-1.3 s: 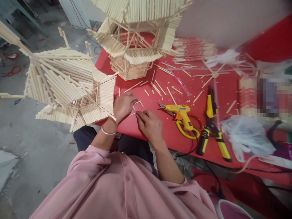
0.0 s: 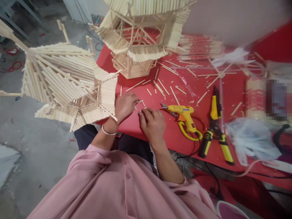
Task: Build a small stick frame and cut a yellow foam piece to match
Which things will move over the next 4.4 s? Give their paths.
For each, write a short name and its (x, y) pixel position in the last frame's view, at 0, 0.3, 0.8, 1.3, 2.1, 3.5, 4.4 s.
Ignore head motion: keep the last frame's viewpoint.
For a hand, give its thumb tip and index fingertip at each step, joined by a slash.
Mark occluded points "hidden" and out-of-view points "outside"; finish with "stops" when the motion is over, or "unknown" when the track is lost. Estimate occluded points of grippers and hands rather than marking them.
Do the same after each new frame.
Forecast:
left hand: (152, 102)/(154, 104) (152, 102)/(154, 105) (152, 102)/(154, 105) (152, 102)/(154, 105) (152, 102)/(154, 106) (154, 107)/(159, 108) (151, 102)/(154, 104)

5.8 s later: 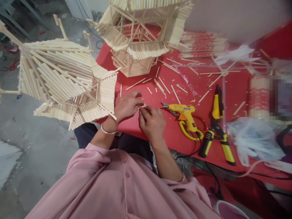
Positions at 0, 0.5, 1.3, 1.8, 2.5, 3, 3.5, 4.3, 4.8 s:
short wooden stick: (142, 107) (141, 108) (140, 109) (140, 114) (140, 114) (140, 114) (140, 114) (142, 116) (143, 118)
small wooden stick frame: (141, 103) (140, 103) (139, 105) (141, 110) stops
left hand: (154, 105)/(158, 107) (151, 99)/(156, 103) (148, 101)/(157, 100) (153, 114)/(149, 100) (154, 113)/(150, 99) (156, 114)/(154, 99) (156, 114)/(155, 99) (152, 112)/(150, 112) (152, 113)/(150, 112)
right hand: (156, 114)/(154, 109) (156, 115)/(154, 109) (156, 114)/(154, 110) (158, 119)/(156, 115) (163, 122)/(158, 118) (164, 121)/(159, 119) (164, 121)/(160, 120) (160, 118)/(156, 112) (161, 118)/(157, 113)

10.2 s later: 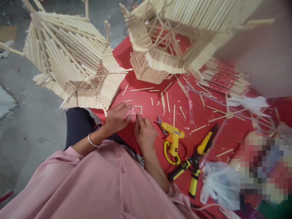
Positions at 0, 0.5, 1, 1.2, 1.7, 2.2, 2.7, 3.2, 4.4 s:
left hand: (145, 115)/(147, 108) (146, 115)/(148, 108) (140, 114)/(145, 117) (142, 118)/(143, 122) (144, 116)/(144, 121) (144, 117)/(145, 120) (145, 116)/(145, 120) (145, 117)/(145, 120) (143, 117)/(149, 113)

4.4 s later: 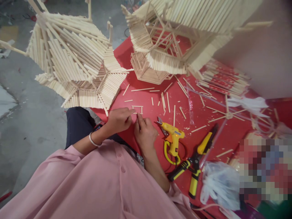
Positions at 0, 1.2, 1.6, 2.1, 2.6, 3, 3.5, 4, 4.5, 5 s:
left hand: (143, 117)/(150, 113) (143, 117)/(149, 115) (144, 117)/(149, 115) (144, 116)/(149, 115) (144, 117)/(149, 115) (142, 114)/(147, 113) (145, 114)/(145, 116) (146, 114)/(145, 116) (147, 117)/(146, 119) (149, 122)/(149, 117)

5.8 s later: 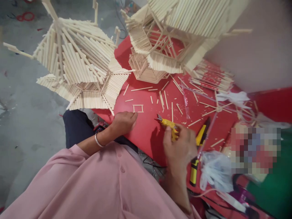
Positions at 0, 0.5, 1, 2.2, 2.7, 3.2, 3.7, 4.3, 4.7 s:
yellow hot glue gun: (170, 125) (173, 126) (173, 127) (166, 112) (165, 112) (166, 112) (158, 110) (154, 109) (155, 109)
right hand: (183, 129)/(188, 125) (192, 135)/(197, 132) (183, 134)/(191, 138) (176, 120)/(190, 117) (177, 122)/(188, 117) (177, 121)/(189, 117) (170, 120)/(180, 113) (170, 117)/(177, 109) (172, 118)/(178, 109)

